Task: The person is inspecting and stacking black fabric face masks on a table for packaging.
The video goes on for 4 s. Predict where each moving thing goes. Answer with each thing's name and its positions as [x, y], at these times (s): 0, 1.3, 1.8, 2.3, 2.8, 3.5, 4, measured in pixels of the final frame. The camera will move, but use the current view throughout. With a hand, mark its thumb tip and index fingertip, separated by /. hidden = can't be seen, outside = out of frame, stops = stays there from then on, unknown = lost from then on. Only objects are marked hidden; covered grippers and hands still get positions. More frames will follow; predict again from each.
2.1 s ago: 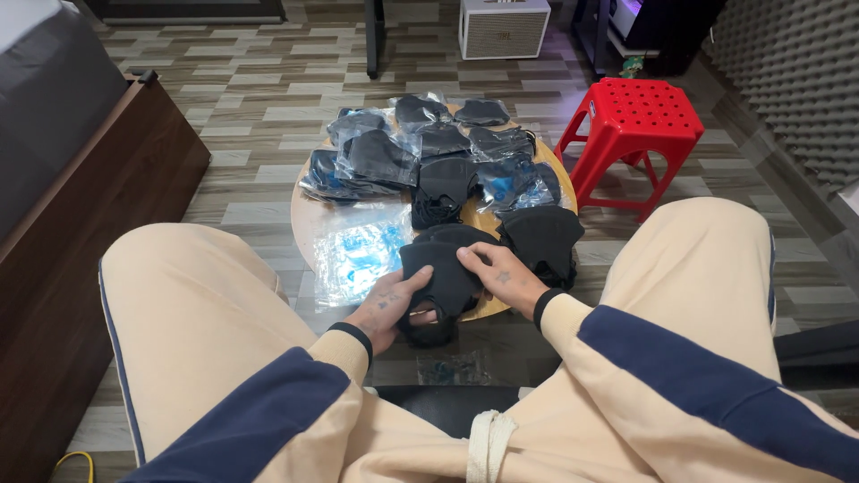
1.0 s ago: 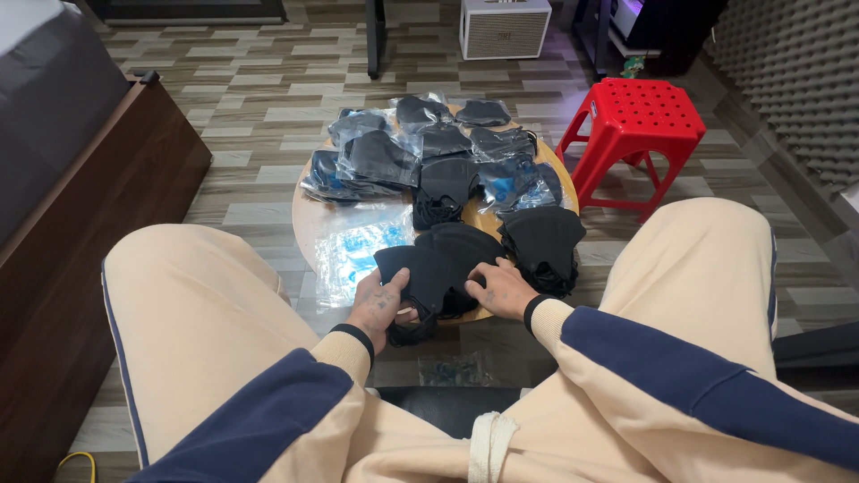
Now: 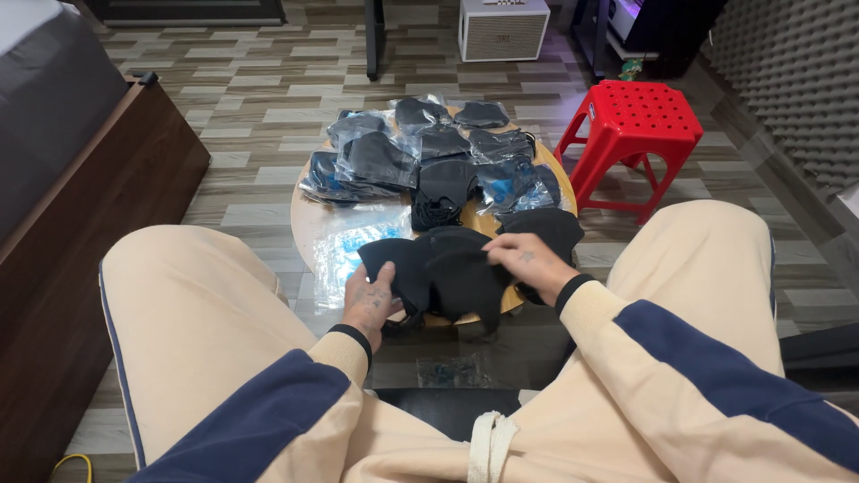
small stack of black face masks: [397, 275] [444, 275] [446, 277] [438, 286] [411, 285] stops
left hand: [390, 259]/[373, 262] [403, 223]/[418, 224] [404, 229]/[427, 229] [439, 260]/[433, 270] [405, 265]/[390, 268] stops
right hand: [492, 257]/[483, 250] [462, 244]/[458, 269] [461, 244]/[450, 266] [456, 247]/[453, 266] [466, 291]/[469, 271] [466, 289]/[466, 283] [490, 257]/[493, 246]

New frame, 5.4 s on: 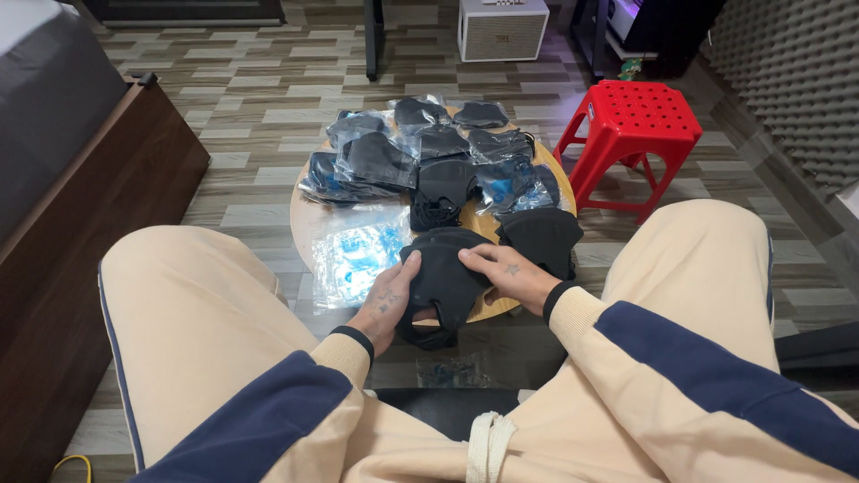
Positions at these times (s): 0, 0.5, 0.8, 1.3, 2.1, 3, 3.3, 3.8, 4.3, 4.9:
small stack of black face masks: [440, 284] [447, 277] [446, 276] [406, 282] [402, 281] [391, 273] [423, 292] [439, 286] [445, 278] [445, 276]
black fabric face mask: hidden hidden hidden [455, 256] [455, 256] [472, 263] [433, 279] hidden hidden hidden
left hand: [417, 247]/[419, 260] [406, 230]/[425, 225] [414, 229]/[423, 243] [397, 262]/[386, 269] [397, 258]/[381, 265] [376, 254]/[367, 259] [414, 266]/[407, 262] [416, 238]/[421, 258] [413, 228]/[432, 244] [405, 227]/[424, 235]
right hand: [459, 252]/[457, 264] [460, 245]/[455, 271] [463, 245]/[459, 264] [467, 260]/[468, 260] [462, 290]/[464, 282] [506, 244]/[500, 239] [464, 270]/[462, 262] [466, 261]/[472, 259] [460, 248]/[454, 267] [460, 246]/[451, 262]

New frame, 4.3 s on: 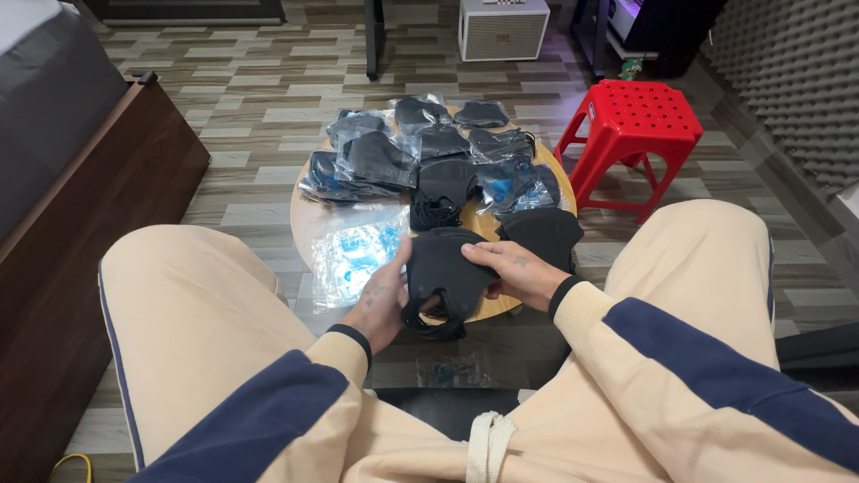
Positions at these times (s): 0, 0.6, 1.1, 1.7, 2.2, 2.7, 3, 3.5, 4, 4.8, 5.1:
small stack of black face masks: [446, 279] [446, 277] [411, 286] [401, 282] [404, 283] [404, 281] [395, 277] [433, 287] [441, 283] [450, 282] [458, 276]
black fabric face mask: hidden hidden [456, 258] [456, 258] [456, 258] [464, 260] [449, 277] [439, 274] hidden hidden hidden
left hand: [414, 229]/[433, 245] [407, 228]/[425, 236] [405, 269]/[392, 277] [395, 266]/[378, 271] [399, 264]/[379, 268] [394, 262]/[376, 267] [389, 262]/[370, 267] [436, 255]/[423, 258] [421, 248]/[419, 261] [422, 237]/[426, 240] [438, 254]/[430, 255]
right hand: [461, 249]/[455, 268] [461, 246]/[452, 263] [467, 257]/[469, 261] [464, 289]/[469, 281] [466, 288]/[469, 284] [502, 252]/[503, 233] [483, 261]/[472, 252] [461, 264]/[468, 263] [456, 257]/[452, 268] [459, 248]/[457, 263] [463, 233]/[468, 237]

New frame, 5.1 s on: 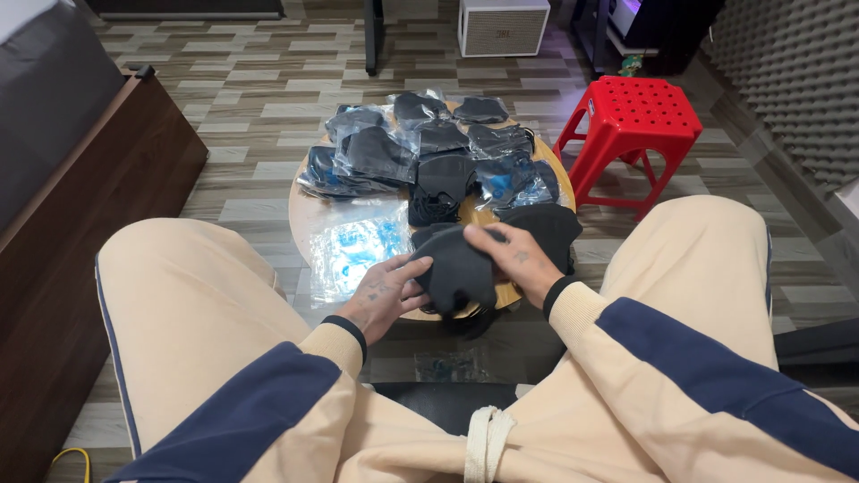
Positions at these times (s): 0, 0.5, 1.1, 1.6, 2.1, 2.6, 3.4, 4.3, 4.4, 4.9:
small stack of black face masks: [456, 272] [473, 254] [472, 259] [474, 260] [474, 258] [472, 258] [480, 199] [450, 257] [449, 257] [457, 230]
clear plastic bag: hidden [363, 255] [362, 253] [360, 252] [360, 252] [363, 251] [440, 246] [447, 253] [447, 253] [445, 232]
left hand: [436, 250]/[428, 251] [369, 264]/[361, 262] [352, 275]/[332, 267] [319, 272]/[310, 261] [347, 266]/[331, 261] [358, 251]/[355, 246] [440, 228]/[429, 216] [469, 233]/[467, 219] [468, 235]/[470, 206] [440, 226]/[427, 215]
right hand: [462, 229]/[466, 233] [473, 233]/[481, 235] [473, 237]/[483, 240] [474, 236]/[484, 241] [472, 236]/[484, 238] [468, 242]/[476, 239] [460, 199]/[457, 186] [477, 250]/[467, 246] [473, 257]/[464, 253] [485, 239]/[481, 239]

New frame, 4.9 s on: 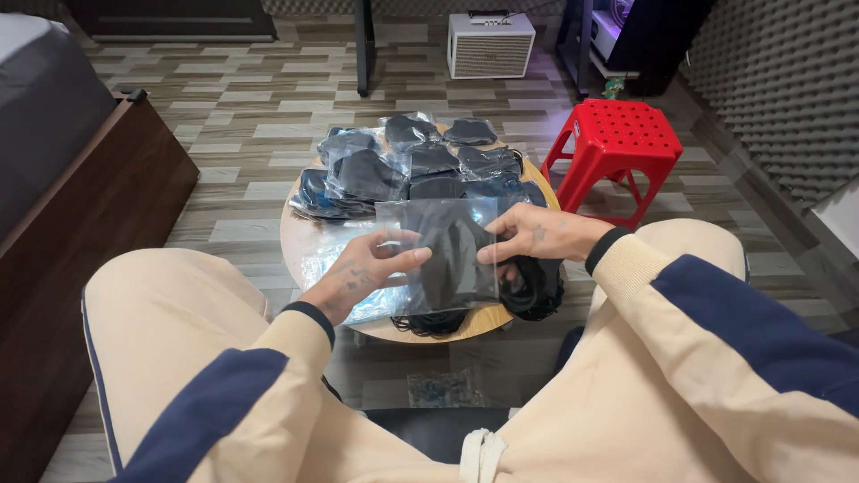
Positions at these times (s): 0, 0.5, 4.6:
left hand: [433, 252]/[420, 239] [436, 253]/[427, 248] [394, 264]/[394, 266]
right hand: [478, 263]/[473, 262] [458, 253]/[466, 239] outside

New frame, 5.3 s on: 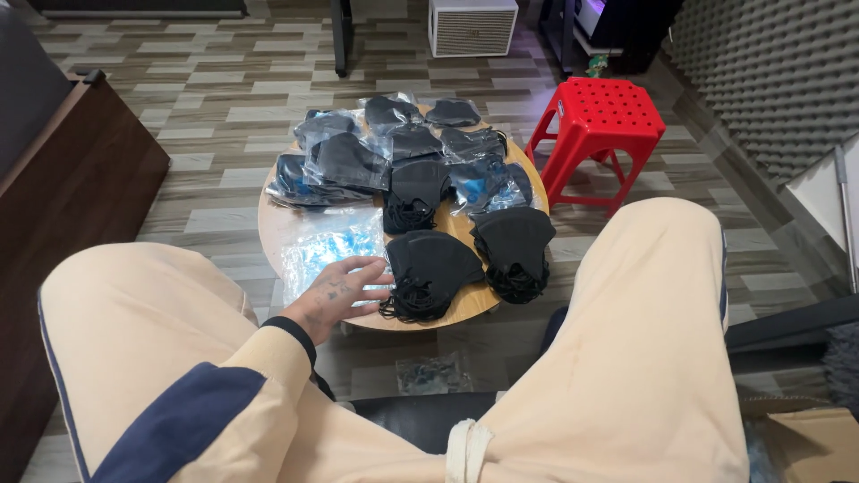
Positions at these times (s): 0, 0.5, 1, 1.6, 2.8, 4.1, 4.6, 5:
left hand: [384, 260]/[382, 262] [362, 247]/[371, 265] [373, 257]/[374, 282] [389, 288]/[382, 291] [367, 302]/[346, 282] [375, 312]/[376, 304] [378, 308]/[370, 296] [376, 306]/[368, 295]

